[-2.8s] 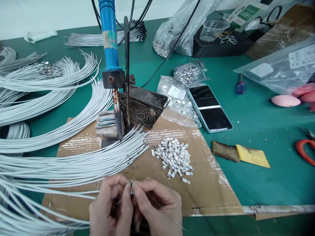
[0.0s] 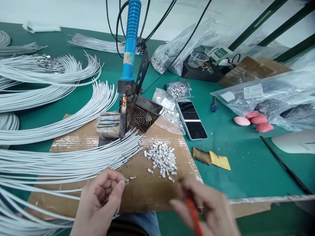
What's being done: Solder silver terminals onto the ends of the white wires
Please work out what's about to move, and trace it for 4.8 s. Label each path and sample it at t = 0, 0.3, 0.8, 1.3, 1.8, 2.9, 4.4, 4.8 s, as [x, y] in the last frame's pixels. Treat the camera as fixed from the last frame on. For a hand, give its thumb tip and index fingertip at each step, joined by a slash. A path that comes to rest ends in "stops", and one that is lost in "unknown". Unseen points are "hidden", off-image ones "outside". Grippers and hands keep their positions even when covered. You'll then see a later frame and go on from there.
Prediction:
red-handled scissors: [193, 213] [139, 207] [138, 205] [204, 182] [254, 162] stops
white wire: [109, 195] [106, 202] [106, 200] [106, 200] [108, 192] [109, 193] [112, 188] [113, 187]
thin solder wire: hidden hidden hidden hidden hidden [159, 197] [175, 192] [166, 189]
left hand: [131, 178]/[124, 187] [131, 187]/[124, 194] [128, 182]/[121, 188] [129, 179]/[123, 186] [129, 176]/[121, 181] [132, 177]/[122, 186] [129, 178]/[125, 183] [132, 180]/[126, 186]
right hand: [173, 188]/[186, 198] [135, 200]/[149, 209] [136, 198]/[149, 209] [192, 164]/[198, 178] [204, 166]/[189, 166] [129, 183]/[127, 182] [150, 168]/[147, 170] [136, 171]/[132, 174]

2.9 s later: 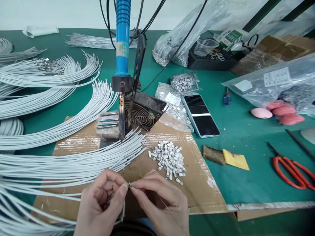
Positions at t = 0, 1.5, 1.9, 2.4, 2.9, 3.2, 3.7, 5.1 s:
white wire: [110, 200] [113, 194] [115, 194] [116, 193] [116, 193] [116, 193] [117, 190] [106, 158]
thin solder wire: [165, 205] [183, 199] [172, 197] [170, 194] [168, 194] [168, 193] [167, 194] [150, 172]
small silver terminal: [129, 185] [137, 181] [137, 184] [136, 183] [136, 184] [135, 184] [137, 181] [124, 145]
left hand: [135, 182]/[125, 191] [132, 183]/[128, 188] [135, 185]/[129, 192] [135, 186]/[129, 192] [136, 185]/[131, 191] [136, 186]/[130, 192] [135, 183]/[130, 189] [121, 147]/[119, 151]
right hand: [132, 187]/[129, 187] [154, 171]/[151, 173] [139, 176]/[134, 179] [137, 175]/[137, 181] [136, 177]/[134, 182] [136, 177]/[134, 182] [144, 173]/[134, 173] [137, 154]/[137, 164]

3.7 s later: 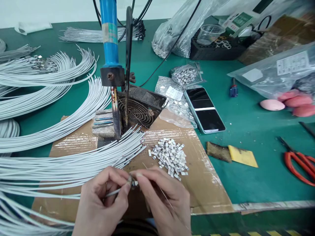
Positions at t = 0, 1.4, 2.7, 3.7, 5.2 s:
white wire: [113, 193] [102, 160] stops
thin solder wire: [166, 197] [148, 174] [149, 173] [147, 173] [147, 170]
small silver terminal: [135, 183] [124, 147] stops
left hand: [133, 185]/[127, 192] [117, 147]/[115, 152] [116, 143]/[113, 146] [116, 144]/[113, 148] [117, 146]/[114, 149]
right hand: [142, 174]/[132, 174] [134, 154]/[135, 165] [133, 152]/[134, 164] [132, 151]/[133, 163] [130, 149]/[132, 160]

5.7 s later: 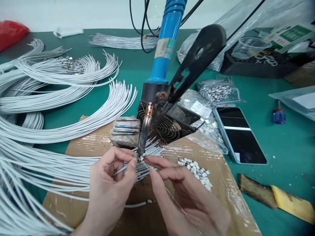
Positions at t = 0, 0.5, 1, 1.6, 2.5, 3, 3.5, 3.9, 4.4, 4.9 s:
white wire: [120, 170] [119, 171] [119, 171] [119, 172] [141, 235] stops
white wire: hidden hidden hidden hidden hidden [132, 212] [130, 231] [123, 204] [123, 209] [125, 216]
thin solder wire: [176, 202] [175, 202] [174, 200] [171, 199] [262, 215] outside outside [188, 232] [186, 234] [188, 231]
small silver terminal: [142, 158] [142, 158] [142, 159] [140, 160] [153, 227] stops
small silver terminal: hidden hidden hidden hidden hidden [182, 194] [176, 193] [147, 196] [146, 203] [150, 220]
left hand: [138, 159]/[135, 164] [137, 161]/[134, 165] [136, 161]/[134, 165] [134, 161]/[132, 165] [121, 209]/[132, 209] [123, 218]/[127, 208] [154, 229]/outside [141, 193]/[136, 209] [149, 199]/[137, 212] [149, 210]/[133, 223]
right hand: [152, 168]/[154, 182] [151, 168]/[154, 181] [150, 168]/[152, 178] [149, 169]/[150, 181] [306, 213]/[232, 190] [190, 198]/[188, 203] [182, 191]/[183, 197] [150, 198]/[144, 201] [146, 200]/[140, 198] [144, 217]/[144, 216]

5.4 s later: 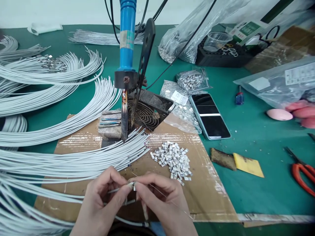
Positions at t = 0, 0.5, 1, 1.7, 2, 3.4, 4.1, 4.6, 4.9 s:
white wire: [114, 191] [112, 195] [112, 195] [113, 186] [113, 188] hidden [114, 186] [113, 183] [113, 183]
thin solder wire: [163, 195] [165, 197] [154, 204] [165, 197] [169, 195] [151, 206] [164, 203] [164, 194] [163, 192]
small silver terminal: [134, 186] [135, 191] [132, 183] [134, 175] [136, 177] [130, 179] [137, 184] [138, 181] [135, 181]
left hand: [135, 182]/[124, 194] [135, 181]/[122, 198] [133, 175]/[128, 187] [134, 179]/[129, 183] [134, 181]/[128, 186] unknown
right hand: [133, 182]/[129, 186] [130, 189]/[131, 198] [135, 183]/[130, 187] [139, 173]/[134, 175] [139, 172]/[136, 176] [133, 182]/[127, 181] [138, 184]/[135, 187] [139, 178]/[135, 175] [137, 176]/[133, 174]

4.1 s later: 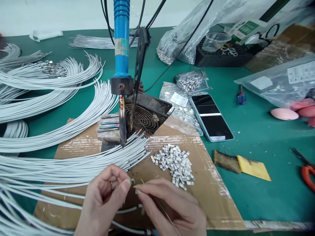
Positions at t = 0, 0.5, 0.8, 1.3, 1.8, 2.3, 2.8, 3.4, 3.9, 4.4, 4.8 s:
white wire: [113, 193] [112, 189] [112, 190] [113, 192] [113, 187] [115, 189] [117, 190] [117, 189] [117, 179] [113, 168] [111, 165]
thin solder wire: [164, 212] [164, 202] [164, 200] [167, 198] [169, 196] [165, 204] [174, 202] [170, 200] [160, 177] [153, 177] [151, 173]
small silver terminal: [136, 191] [137, 187] [135, 187] [136, 188] [138, 182] [134, 181] [139, 183] [138, 182] [140, 172] [133, 158] [130, 155]
left hand: [135, 175]/[127, 185] [131, 177]/[126, 186] [131, 179]/[124, 190] [136, 177]/[127, 189] [138, 173]/[127, 184] [141, 181]/[128, 187] [141, 187]/[131, 189] [141, 184]/[130, 188] [138, 175]/[130, 180] [125, 159]/[124, 166] [121, 156]/[122, 164]
right hand: [137, 190]/[134, 194] [139, 184]/[134, 181] [136, 183]/[133, 180] [137, 181]/[134, 185] [138, 175]/[137, 181] [141, 181]/[136, 181] [140, 177]/[136, 173] [140, 178]/[136, 172] [164, 168]/[155, 165] [145, 165]/[145, 179] [142, 162]/[143, 176]

